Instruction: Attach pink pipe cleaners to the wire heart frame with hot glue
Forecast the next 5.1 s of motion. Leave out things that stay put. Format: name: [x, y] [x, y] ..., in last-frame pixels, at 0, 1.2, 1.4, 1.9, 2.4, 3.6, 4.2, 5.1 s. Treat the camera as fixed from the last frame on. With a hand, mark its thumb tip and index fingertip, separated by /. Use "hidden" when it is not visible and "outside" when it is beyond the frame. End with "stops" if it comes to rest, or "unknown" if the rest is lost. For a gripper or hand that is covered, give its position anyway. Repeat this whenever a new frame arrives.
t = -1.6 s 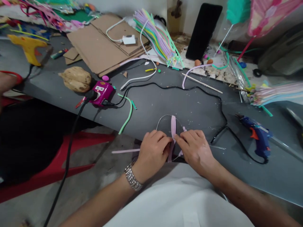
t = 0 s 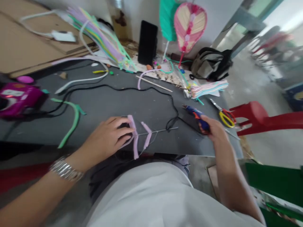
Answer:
blue hot glue gun: [198, 117] [156, 131] [156, 131] [155, 131] [154, 133] hidden [182, 117] [171, 129]
right hand: [203, 112]/[198, 123] [155, 143]/[160, 146] [155, 143]/[164, 149] [153, 143]/[164, 150] [153, 145]/[154, 144] unknown

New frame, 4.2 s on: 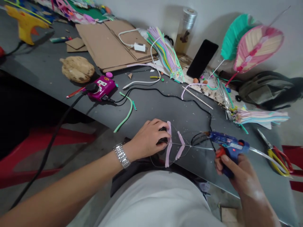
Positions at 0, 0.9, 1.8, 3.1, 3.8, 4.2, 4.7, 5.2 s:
blue hot glue gun: [228, 143] [209, 151] [220, 149] [186, 159] [186, 159] [205, 154] [199, 147] [195, 151]
left hand: [165, 142]/[170, 140] [166, 142]/[170, 139] [164, 141]/[165, 142] [166, 140]/[164, 142] stops
right hand: [219, 155]/[216, 156] [202, 160]/[208, 171] [210, 157]/[213, 167] [190, 161]/[190, 163] [191, 161]/[191, 162] [195, 158]/[197, 157] [193, 154]/[191, 155] [193, 158]/[194, 162]

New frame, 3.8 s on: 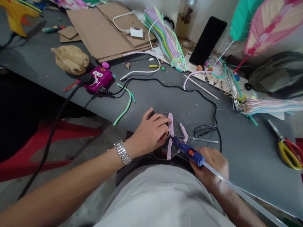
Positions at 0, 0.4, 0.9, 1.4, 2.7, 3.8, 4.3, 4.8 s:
blue hot glue gun: [188, 151] [209, 147] [202, 139] [198, 144] [184, 158] [184, 158] [185, 157] [213, 156]
right hand: [193, 154]/[193, 155] [198, 151]/[200, 150] [196, 147]/[193, 147] [196, 151]/[197, 155] [187, 159]/[189, 160] [193, 158]/[191, 161] [192, 158]/[192, 163] [207, 160]/[208, 161]

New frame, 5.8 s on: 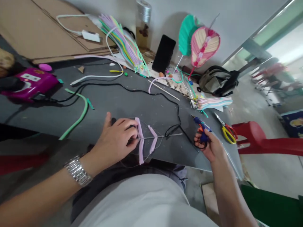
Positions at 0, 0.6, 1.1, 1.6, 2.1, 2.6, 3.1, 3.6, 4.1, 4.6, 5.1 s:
left hand: [135, 137]/[132, 141] [135, 138]/[134, 140] [137, 138]/[134, 141] [134, 139]/[137, 137] [136, 138]/[137, 136] [136, 139]/[137, 140] [136, 138]/[138, 140] [135, 139]/[137, 137] [134, 141]/[135, 143] [135, 143]/[135, 143] [136, 143]/[134, 145]
right hand: [203, 129]/[199, 131] [151, 143]/[145, 145] [149, 138]/[147, 142] [147, 138]/[143, 138] [150, 137]/[144, 139] [150, 138]/[148, 143] [149, 141]/[144, 140] [146, 146]/[144, 147] stops

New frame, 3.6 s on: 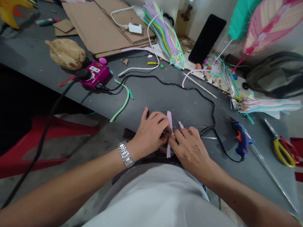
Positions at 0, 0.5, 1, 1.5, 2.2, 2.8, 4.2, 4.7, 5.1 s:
long pink pipe cleaner: hidden hidden hidden hidden [149, 150] [159, 170] [159, 143] stops
left hand: [165, 133]/[167, 131] [165, 135]/[165, 137] [166, 138]/[165, 137] [166, 137]/[164, 138] [146, 151]/[150, 151] [169, 166]/[165, 167] [166, 132]/[170, 128] [165, 131]/[170, 132] [166, 130]/[171, 131]

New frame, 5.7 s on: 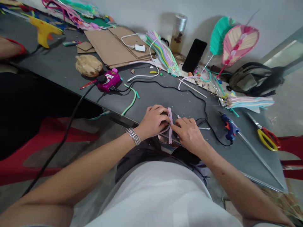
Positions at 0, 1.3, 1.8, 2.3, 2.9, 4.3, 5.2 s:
wooden stick: [193, 88] hidden [201, 93] [191, 106] [190, 108] [184, 112] [189, 111]
curved lilac pipe cleaner: [185, 78] [185, 78] [184, 71] [176, 82] stops
left hand: [167, 122]/[170, 123] [166, 126]/[168, 129] stops

